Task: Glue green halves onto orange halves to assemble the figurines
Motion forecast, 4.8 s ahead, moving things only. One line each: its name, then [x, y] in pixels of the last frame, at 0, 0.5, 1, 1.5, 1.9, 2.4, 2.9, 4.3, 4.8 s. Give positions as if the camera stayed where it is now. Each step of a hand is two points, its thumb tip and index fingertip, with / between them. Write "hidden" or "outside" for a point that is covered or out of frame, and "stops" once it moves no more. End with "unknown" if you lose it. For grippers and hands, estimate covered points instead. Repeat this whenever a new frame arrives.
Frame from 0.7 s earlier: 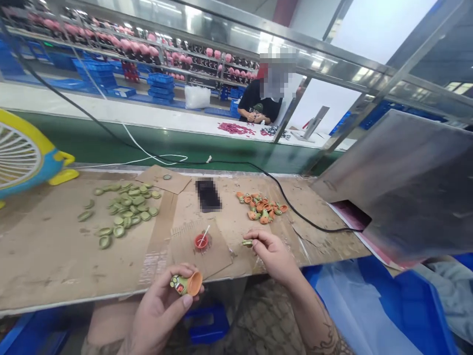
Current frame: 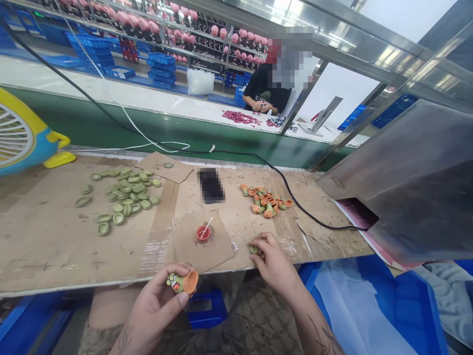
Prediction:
orange and green figurine body: [183, 283] [188, 283] [188, 284] [185, 284] [198, 283] [196, 293] [196, 314] [177, 284] [179, 286]
green oval half shell: [254, 249] [253, 241] [259, 237] [254, 239] [218, 281] [211, 289] [210, 305] [172, 284] [174, 285]
left hand: [190, 287]/[186, 275] [194, 287]/[189, 274] [194, 288]/[189, 276] [192, 288]/[188, 276] [206, 293]/[205, 276] [211, 307]/[204, 286] [210, 319]/[207, 301] [171, 277]/[179, 277] [170, 281]/[178, 283]
right hand: [256, 255]/[248, 246] [256, 244]/[249, 239] [263, 242]/[254, 241] [256, 247]/[248, 239] [217, 294]/[217, 274] [211, 298]/[207, 284] [213, 310]/[204, 299] [250, 236]/[247, 232] [251, 236]/[246, 233]

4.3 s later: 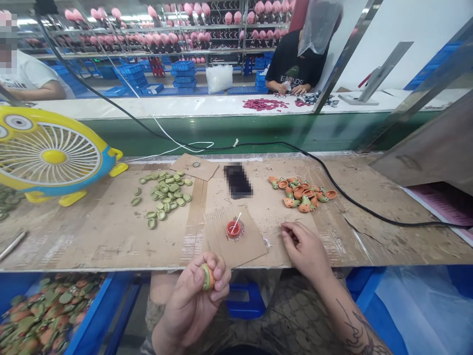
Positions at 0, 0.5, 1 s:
orange and green figurine body: [211, 277] [213, 279] [213, 265]
green oval half shell: [205, 277] [207, 279] [206, 266]
left hand: [204, 270]/[212, 271] [204, 274]/[212, 276] [199, 252]/[212, 253]

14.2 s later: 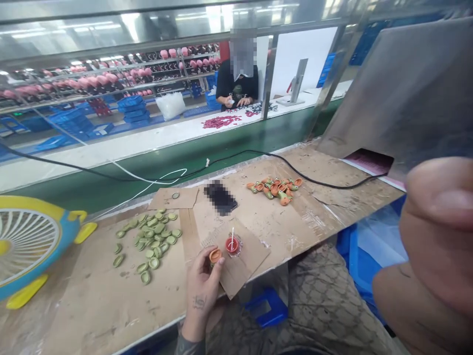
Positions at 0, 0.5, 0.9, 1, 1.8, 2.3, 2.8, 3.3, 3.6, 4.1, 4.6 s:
white glue applicator stick: [233, 237] [233, 237] [233, 237] [233, 237] [236, 247] [240, 248] [229, 257] [234, 250] [238, 246] [230, 249] [234, 243]
left hand: [220, 257]/[216, 251] [221, 261]/[218, 253] [224, 262]/[220, 252] [225, 262]/[220, 253] [224, 262]/[219, 251] [227, 264]/[222, 257] [227, 264]/[224, 256] [227, 265]/[224, 254] [219, 262]/[214, 248] [220, 264]/[215, 246] [219, 263]/[214, 252]

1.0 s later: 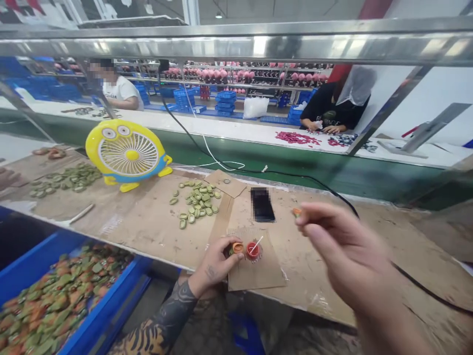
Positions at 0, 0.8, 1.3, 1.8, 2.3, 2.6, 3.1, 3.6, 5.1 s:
white glue applicator stick: [256, 245] [259, 249] [264, 252] [251, 252] [258, 250] [262, 250] [256, 246] [262, 245] [262, 244]
right hand: [292, 224]/[288, 213] [259, 248]/[257, 251] [267, 250]/[267, 251] [254, 250]/[251, 255] [262, 249]/[260, 251] [261, 247]/[260, 251] [258, 244]/[257, 247] stops

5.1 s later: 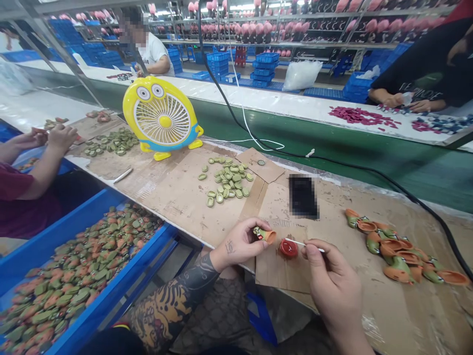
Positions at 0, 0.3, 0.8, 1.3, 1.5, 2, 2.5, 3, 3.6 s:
orange and green figurine body: [265, 236] [263, 233] [263, 236] [260, 237] [260, 235] [239, 253] [238, 253] [283, 280] [280, 288]
green oval half shell: hidden hidden hidden hidden hidden [246, 193] [266, 229] [321, 290] [300, 290]
white glue applicator stick: [304, 245] [298, 248] [286, 240] [291, 241] [305, 244] [305, 246] [304, 249] [303, 252] [303, 252]
left hand: [271, 246]/[270, 232] [271, 240]/[269, 229] [269, 240]/[268, 236] [264, 235]/[264, 237] [262, 234]/[262, 236] [240, 250]/[244, 248] [238, 259]/[242, 248] [296, 307]/[288, 276] [301, 321]/[294, 284]
right hand: [305, 244]/[299, 245] [300, 246]/[297, 249] [292, 236]/[285, 241] [300, 239]/[293, 241] [308, 240]/[304, 242] [245, 199]/[246, 187] [261, 230]/[261, 218] [316, 301]/[314, 273] [307, 299]/[291, 267]

